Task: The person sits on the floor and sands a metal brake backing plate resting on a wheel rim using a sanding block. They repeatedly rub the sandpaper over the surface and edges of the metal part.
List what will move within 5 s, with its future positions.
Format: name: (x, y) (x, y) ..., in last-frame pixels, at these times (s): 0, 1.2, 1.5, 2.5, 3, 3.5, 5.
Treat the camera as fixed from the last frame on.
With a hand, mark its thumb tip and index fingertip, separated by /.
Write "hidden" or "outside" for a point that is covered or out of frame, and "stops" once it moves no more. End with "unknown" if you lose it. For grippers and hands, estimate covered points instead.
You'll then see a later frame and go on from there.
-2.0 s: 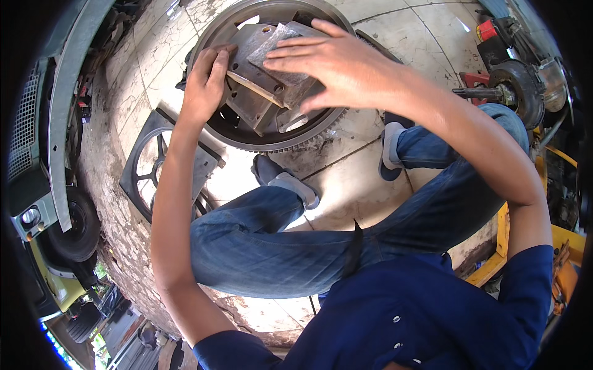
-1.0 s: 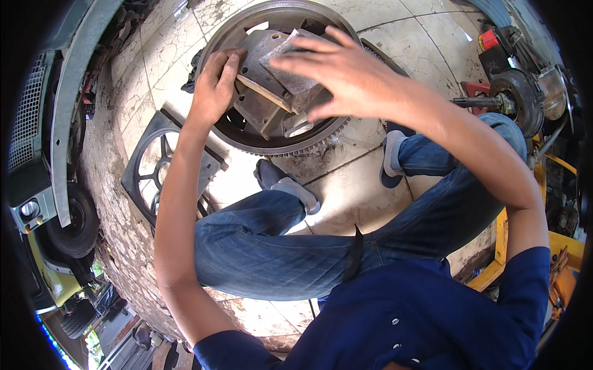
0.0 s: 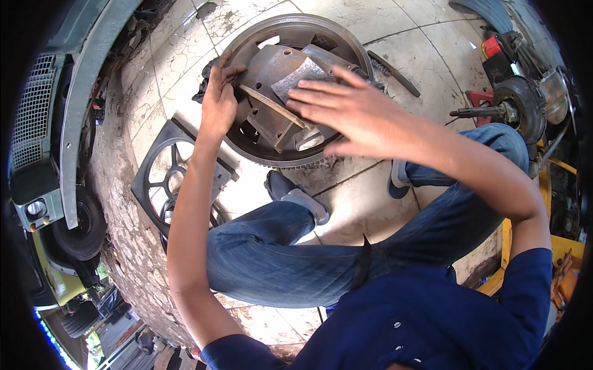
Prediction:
grey sandpaper sheet with red side: (306, 85) (307, 80) (304, 74) (309, 72) (307, 77) (306, 75) (310, 65)
left hand: (226, 83)/(231, 54) (239, 74)/(236, 74) (242, 72)/(245, 73) stops
right hand: (327, 142)/(293, 97) (326, 138)/(291, 97) (323, 132)/(288, 94) (324, 128)/(277, 93) (320, 121)/(289, 75) (318, 122)/(289, 75) (319, 123)/(285, 88)

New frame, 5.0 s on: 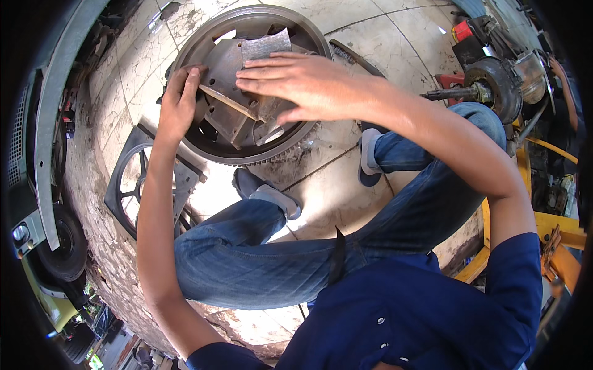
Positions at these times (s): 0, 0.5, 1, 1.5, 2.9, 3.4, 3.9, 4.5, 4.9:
grey sandpaper sheet with red side: (266, 55) (263, 74) (260, 74) (258, 70) (259, 82) (257, 82) (260, 85) stops
right hand: (279, 115)/(240, 81) (285, 109)/(250, 67) (264, 114)/(241, 86) (267, 105)/(248, 87) (270, 153)/(224, 93) (271, 149)/(221, 88) (279, 131)/(225, 90) (283, 125)/(223, 95) (283, 126)/(242, 101)

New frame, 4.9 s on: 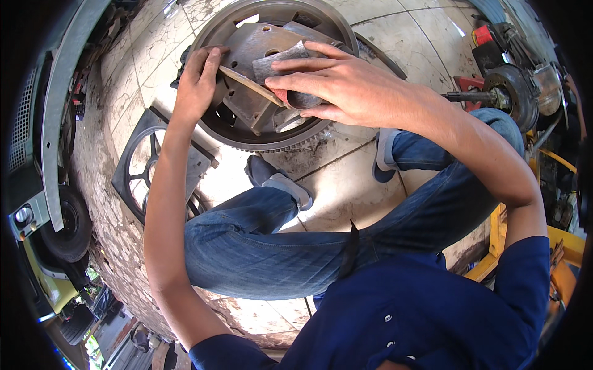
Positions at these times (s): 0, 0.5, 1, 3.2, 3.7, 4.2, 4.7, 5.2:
grey sandpaper sheet with red side: (285, 72) (286, 69) (285, 70) (273, 67) (279, 61) (285, 62) (295, 58) (297, 50)
right hand: (305, 114)/(266, 85) (301, 110)/(268, 81) (300, 113)/(280, 91) (296, 107)/(274, 87) (300, 115)/(277, 86) (325, 81)/(295, 72) (327, 92)/(294, 63) (331, 69)/(301, 57)

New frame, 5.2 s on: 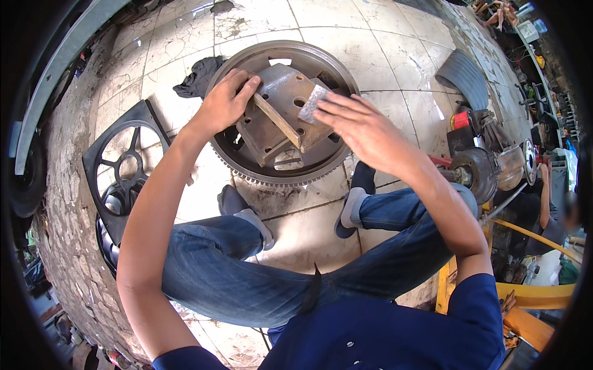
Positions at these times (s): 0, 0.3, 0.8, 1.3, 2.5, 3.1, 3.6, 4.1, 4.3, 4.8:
grey sandpaper sheet with red side: (318, 105) (313, 108) (321, 102) (336, 87) (329, 93) (334, 96) (320, 102) (340, 98) (344, 103) (349, 106)
right hand: (338, 129)/(319, 112) (332, 138)/(308, 115) (333, 138)/(313, 110) (345, 116)/(322, 91) (344, 122)/(316, 103) (352, 125)/(324, 103) (341, 133)/(319, 108) (348, 125)/(333, 103) (335, 123)/(332, 104) (341, 111)/(339, 98)

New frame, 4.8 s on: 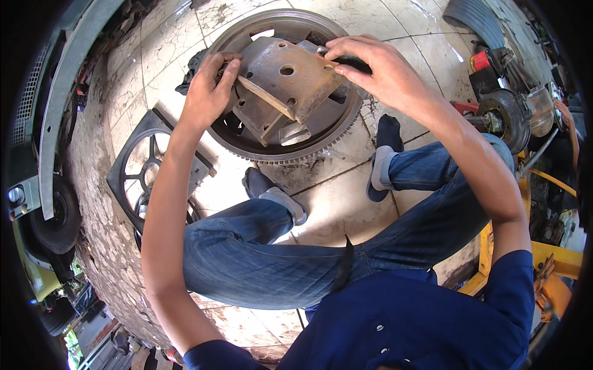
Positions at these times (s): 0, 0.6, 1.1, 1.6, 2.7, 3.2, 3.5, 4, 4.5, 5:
grey sandpaper sheet with red side: (345, 61) (315, 74) (315, 75) (317, 87) stops
left hand: (234, 62)/(236, 59) (296, 85)/(294, 69) (287, 70)/(285, 62) (285, 75)/(282, 67) (290, 75)/(290, 67) (292, 77)/(294, 67) stops
right hand: (337, 69)/(331, 55) (320, 89)/(313, 76) (319, 68)/(312, 51) (325, 78)/(312, 68) (320, 65)/(317, 61) (318, 73)/(319, 62) (321, 76)/(318, 66) (319, 73)/(317, 64) (323, 77)/(318, 68) (324, 74)/(319, 70)

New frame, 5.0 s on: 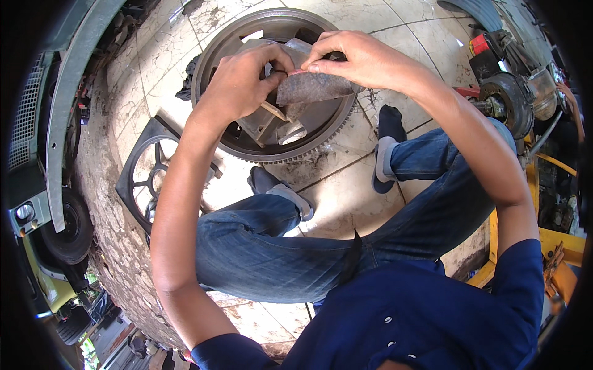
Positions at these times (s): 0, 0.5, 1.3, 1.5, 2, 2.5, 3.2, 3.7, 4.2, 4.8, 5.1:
grey sandpaper sheet with red side: (312, 84) (312, 87) (308, 89) (307, 90) (306, 92) (307, 93) (310, 90) (323, 92) (329, 97) (330, 103) (324, 103)
left hand: (281, 77)/(286, 67) (279, 78)/(286, 69) (274, 80)/(282, 70) (274, 84)/(280, 73) (279, 85)/(286, 73) (280, 87)/(285, 74) (287, 82)/(283, 67) (297, 75)/(293, 66) (296, 80)/(294, 75) (298, 84)/(298, 77) (290, 84)/(292, 78)
right hand: (315, 71)/(309, 67) (312, 74)/(308, 68) (318, 81)/(308, 71) (319, 83)/(310, 73) (317, 86)/(308, 76) (315, 86)/(305, 75) (320, 79)/(308, 68) (313, 76)/(307, 65) (313, 77)/(311, 72) (313, 85)/(310, 74) (311, 83)/(307, 74)

